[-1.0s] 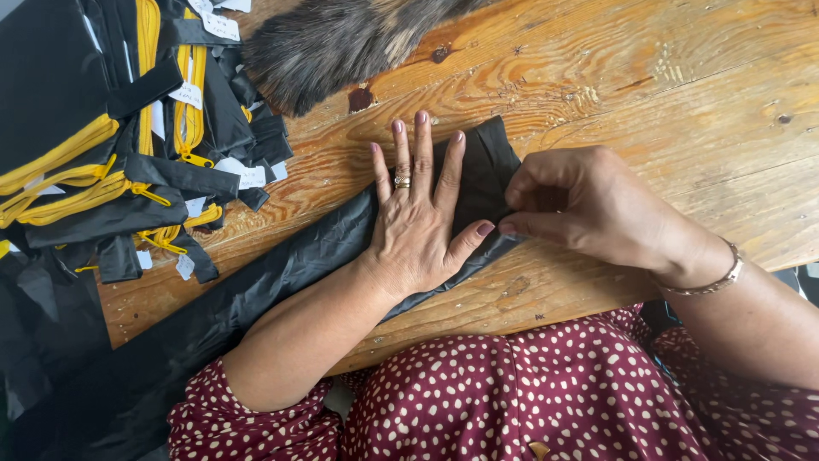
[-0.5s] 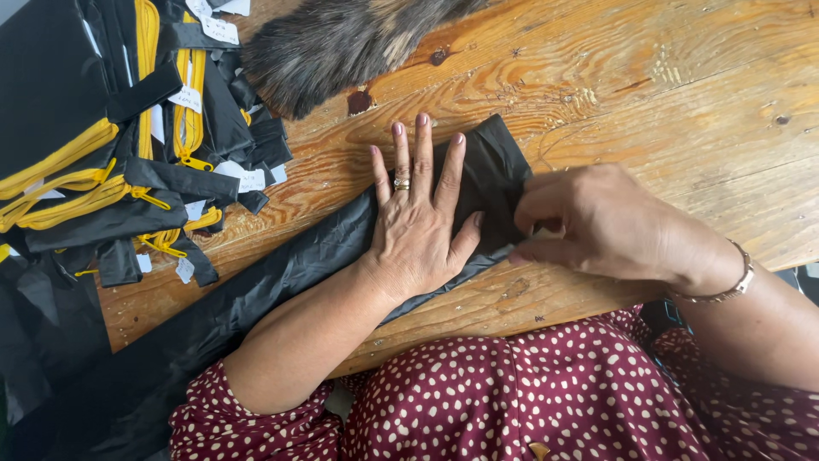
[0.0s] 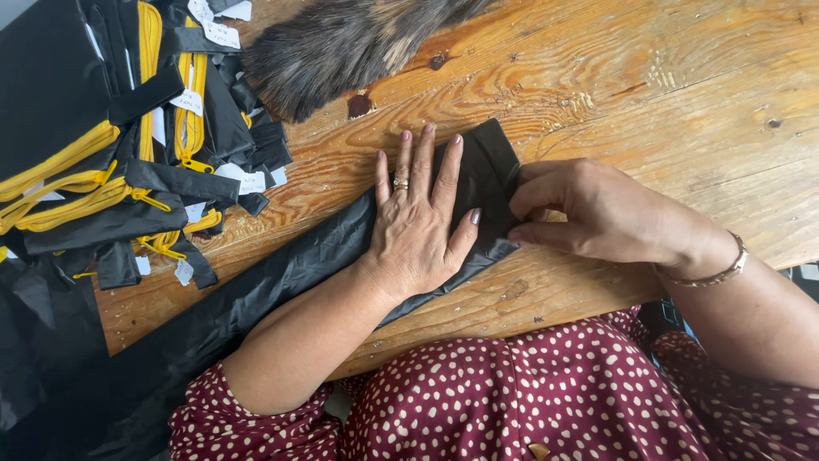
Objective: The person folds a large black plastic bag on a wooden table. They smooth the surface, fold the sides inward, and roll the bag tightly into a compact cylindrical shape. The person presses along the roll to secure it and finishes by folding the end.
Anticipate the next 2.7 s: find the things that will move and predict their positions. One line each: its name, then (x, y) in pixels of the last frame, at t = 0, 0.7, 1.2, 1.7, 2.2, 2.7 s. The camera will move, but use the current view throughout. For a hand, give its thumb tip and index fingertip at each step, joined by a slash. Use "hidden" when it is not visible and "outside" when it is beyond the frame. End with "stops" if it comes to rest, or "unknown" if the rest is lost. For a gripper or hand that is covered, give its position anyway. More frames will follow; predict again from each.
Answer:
left hand: (478, 214)/(457, 139) (481, 215)/(447, 137) (509, 301)/(465, 177) (433, 212)/(431, 164) (407, 199)/(420, 169) (414, 203)/(427, 152)
right hand: (511, 244)/(531, 238) (539, 162)/(546, 171) (489, 164)/(498, 170) (560, 101)/(538, 131) (589, 113)/(562, 110) (462, 261)/(437, 226)

